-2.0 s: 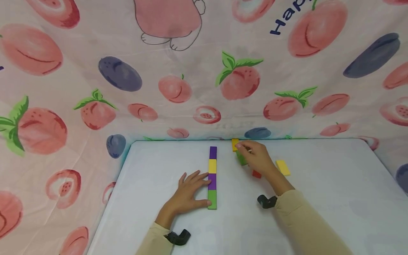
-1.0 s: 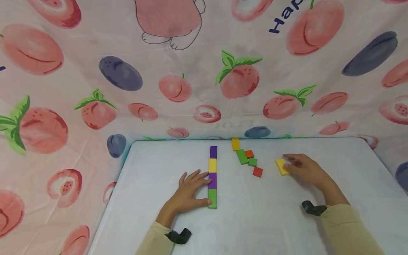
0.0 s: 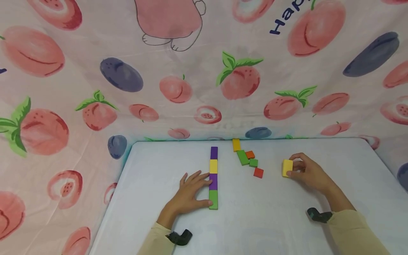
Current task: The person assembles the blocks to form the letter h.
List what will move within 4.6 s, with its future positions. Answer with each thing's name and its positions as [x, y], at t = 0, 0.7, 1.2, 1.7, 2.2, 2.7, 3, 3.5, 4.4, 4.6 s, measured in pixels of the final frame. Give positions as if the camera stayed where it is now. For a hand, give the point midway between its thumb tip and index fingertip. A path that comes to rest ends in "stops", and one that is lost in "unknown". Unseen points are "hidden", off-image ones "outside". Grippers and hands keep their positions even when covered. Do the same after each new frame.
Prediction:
light yellow rectangular block: [288, 168] [272, 177] [257, 186] [249, 192] [251, 196] stops
right hand: [287, 166] [273, 172] [258, 182] [250, 188] [252, 194] stops

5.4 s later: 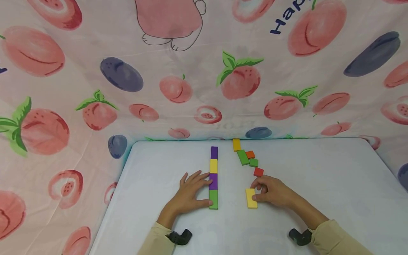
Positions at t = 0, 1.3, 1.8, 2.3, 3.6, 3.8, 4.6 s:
right hand: [252, 194] [253, 194] [253, 190] [255, 164] [244, 155] [244, 156] [248, 158]

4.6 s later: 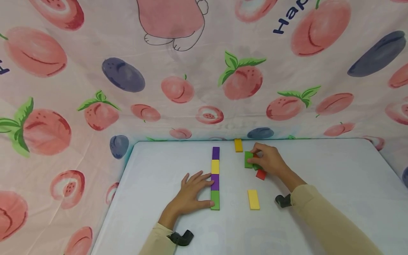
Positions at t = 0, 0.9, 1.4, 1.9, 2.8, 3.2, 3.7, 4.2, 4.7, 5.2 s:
green rectangular block: [249, 160] [253, 173] [251, 179] stops
right hand: [250, 158] [254, 168] [252, 174] [251, 174] [252, 176] [253, 179] [252, 180] [252, 183] stops

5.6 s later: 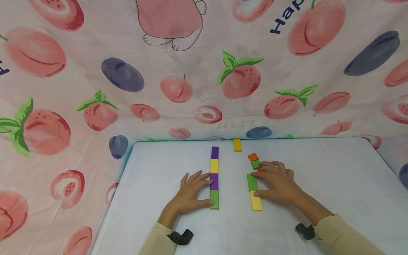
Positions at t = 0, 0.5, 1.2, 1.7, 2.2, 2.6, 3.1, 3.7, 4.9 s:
right hand: [253, 183] [253, 184] [253, 184] [253, 184] [253, 184] [253, 184] [253, 184] [254, 171] [241, 144]

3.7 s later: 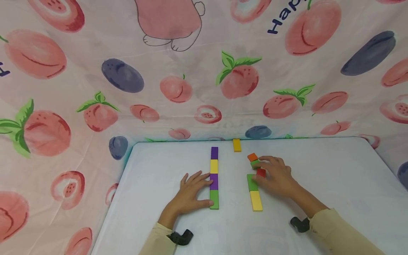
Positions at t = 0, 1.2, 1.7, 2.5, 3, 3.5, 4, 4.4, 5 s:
golden yellow rectangular block: [237, 145] [237, 144] [237, 145] [234, 149] [233, 152] [235, 152] [239, 147] [233, 152] [230, 158]
right hand: [253, 171] [240, 144] [241, 145] [238, 149] [236, 152] [238, 150] [241, 146] [235, 149] [233, 155]

